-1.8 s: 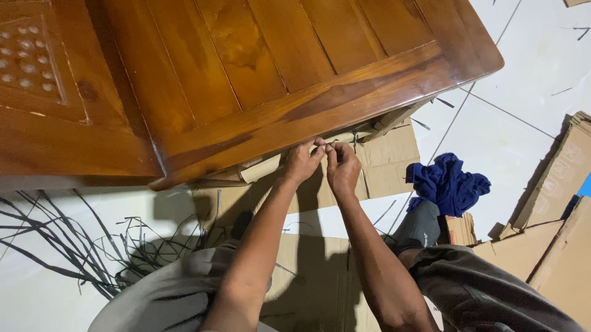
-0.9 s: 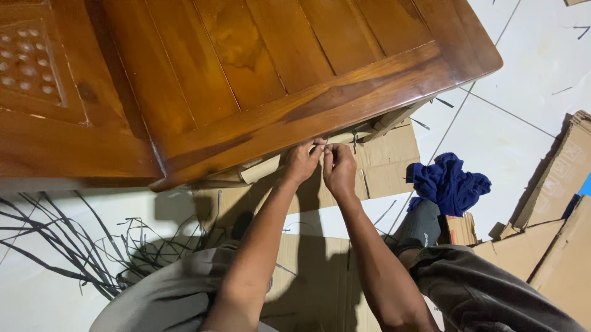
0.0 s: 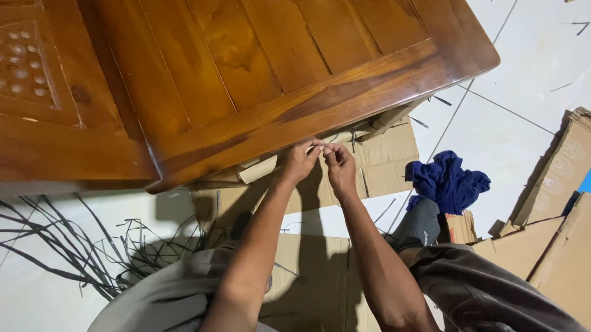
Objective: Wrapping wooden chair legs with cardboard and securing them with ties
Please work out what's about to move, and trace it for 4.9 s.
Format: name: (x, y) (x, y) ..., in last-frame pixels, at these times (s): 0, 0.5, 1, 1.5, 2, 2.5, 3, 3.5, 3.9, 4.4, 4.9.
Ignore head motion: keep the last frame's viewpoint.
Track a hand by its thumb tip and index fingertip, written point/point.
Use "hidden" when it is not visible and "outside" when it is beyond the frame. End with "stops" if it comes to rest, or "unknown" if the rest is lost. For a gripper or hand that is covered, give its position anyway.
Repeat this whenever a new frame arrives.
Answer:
black plastic tie strip: (325, 145) (323, 145) (325, 148) (326, 145) (330, 165) stops
left hand: (319, 151)/(323, 148) (318, 147)/(320, 146) (317, 143)/(320, 140) (318, 138)/(320, 135) (319, 136)/(317, 135) (279, 174)/(279, 151) (267, 174)/(267, 160) (266, 191)/(259, 168) (296, 221)/(295, 200) (293, 238)/(295, 231) (268, 255)/(264, 250)
right hand: (326, 150)/(325, 150) (325, 148)/(324, 148) (326, 154)/(326, 156) (326, 156)/(325, 160) (325, 174)/(326, 179) (338, 213)/(341, 213) (327, 227)/(332, 223) (321, 235)/(325, 228) (313, 238)/(315, 231) (304, 239)/(307, 234) (308, 234)/(309, 227)

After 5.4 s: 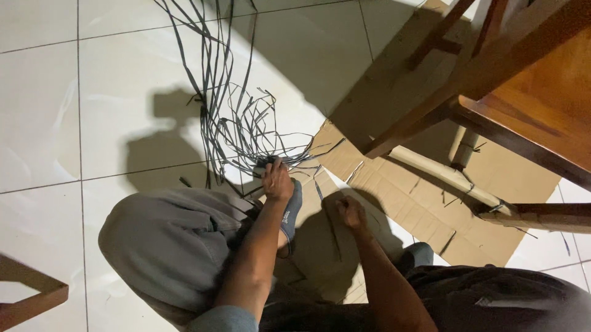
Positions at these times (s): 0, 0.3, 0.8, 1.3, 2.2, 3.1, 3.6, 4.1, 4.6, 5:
black plastic tie strip: hidden hidden hidden (282, 144) (335, 151) (373, 169) (381, 177) (384, 182) (384, 174) (381, 174)
left hand: (286, 176)/(284, 170) (282, 175)/(282, 166) (287, 158)/(282, 162) (292, 141)/(282, 137) (342, 152)/(339, 152) (378, 161)/(377, 161) (391, 165)/(390, 163) (395, 167)/(394, 164) (403, 148)/(409, 143) (406, 138)/(425, 125)
right hand: (336, 201)/(342, 198) (335, 200)/(340, 197) (334, 199)/(338, 196) (334, 199)/(336, 193) (356, 175)/(355, 178) (381, 181)/(379, 184) (378, 182)/(376, 185) (383, 193)/(382, 197) (377, 188)/(373, 194) (379, 191)/(375, 197)

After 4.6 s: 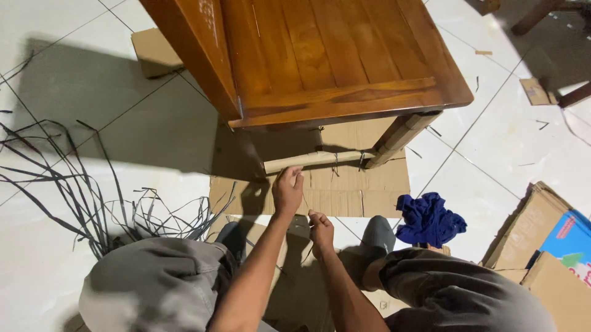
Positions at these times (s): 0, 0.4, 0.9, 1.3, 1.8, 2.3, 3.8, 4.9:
black plastic tie strip: (305, 200) (308, 196) (310, 171) (314, 164) (308, 159) (310, 157) (308, 143) (310, 152)
left hand: (300, 175)/(302, 168) (300, 163)/(304, 145) (303, 156)/(301, 146) (308, 153)/(302, 151) (316, 132)/(301, 142) (304, 139)/(312, 138) (307, 145)/(307, 142) (311, 145)/(307, 161)
right hand: (311, 212)/(311, 218) (316, 209)/(317, 217) (319, 183)/(319, 187) (321, 161)/(319, 160) (316, 140)/(313, 145) (316, 138)/(314, 147) (316, 131)/(318, 135) (309, 156)/(315, 144)

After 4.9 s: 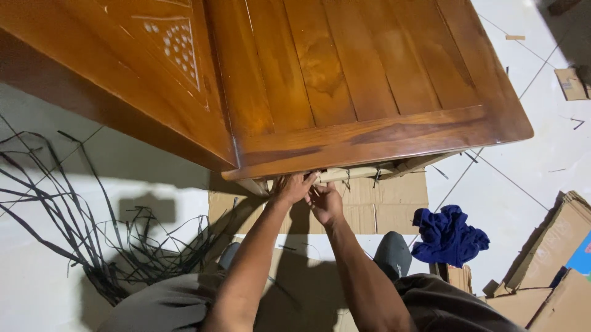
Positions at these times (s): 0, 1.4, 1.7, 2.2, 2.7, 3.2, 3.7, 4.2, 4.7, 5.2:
left hand: (318, 177)/(313, 193) (313, 173)/(312, 170) (307, 169)/(303, 169) (311, 176)/(312, 176) (307, 193)/(308, 190) (308, 203)/(309, 204) (308, 207)/(311, 201) (306, 189)/(305, 194) (310, 185)/(313, 188) (305, 186)/(313, 186)
right hand: (315, 188)/(322, 172) (316, 189)/(310, 193) (312, 193)/(306, 199) (310, 197)/(305, 203) (305, 219)/(300, 218) (321, 200)/(320, 201) (311, 190)/(312, 191) stops

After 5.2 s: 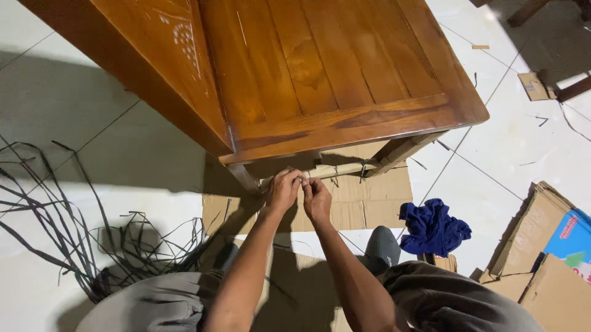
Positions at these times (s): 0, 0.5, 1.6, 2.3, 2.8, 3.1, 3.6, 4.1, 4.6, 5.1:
left hand: (297, 180)/(305, 180) (301, 177)/(304, 175) (300, 183)/(301, 181) (296, 171)/(296, 171) (294, 166)/(293, 168) (292, 166)/(292, 169) (294, 165)/(298, 172) (295, 166)/(297, 175) (301, 169)/(301, 172) (300, 171)/(302, 176)
right hand: (304, 183)/(304, 187) (307, 180)/(308, 178) (307, 182)/(306, 185) (305, 185)/(306, 187) (308, 186)/(306, 188) (307, 186)/(306, 189) (305, 188)/(305, 187) (309, 183)/(307, 175) stops

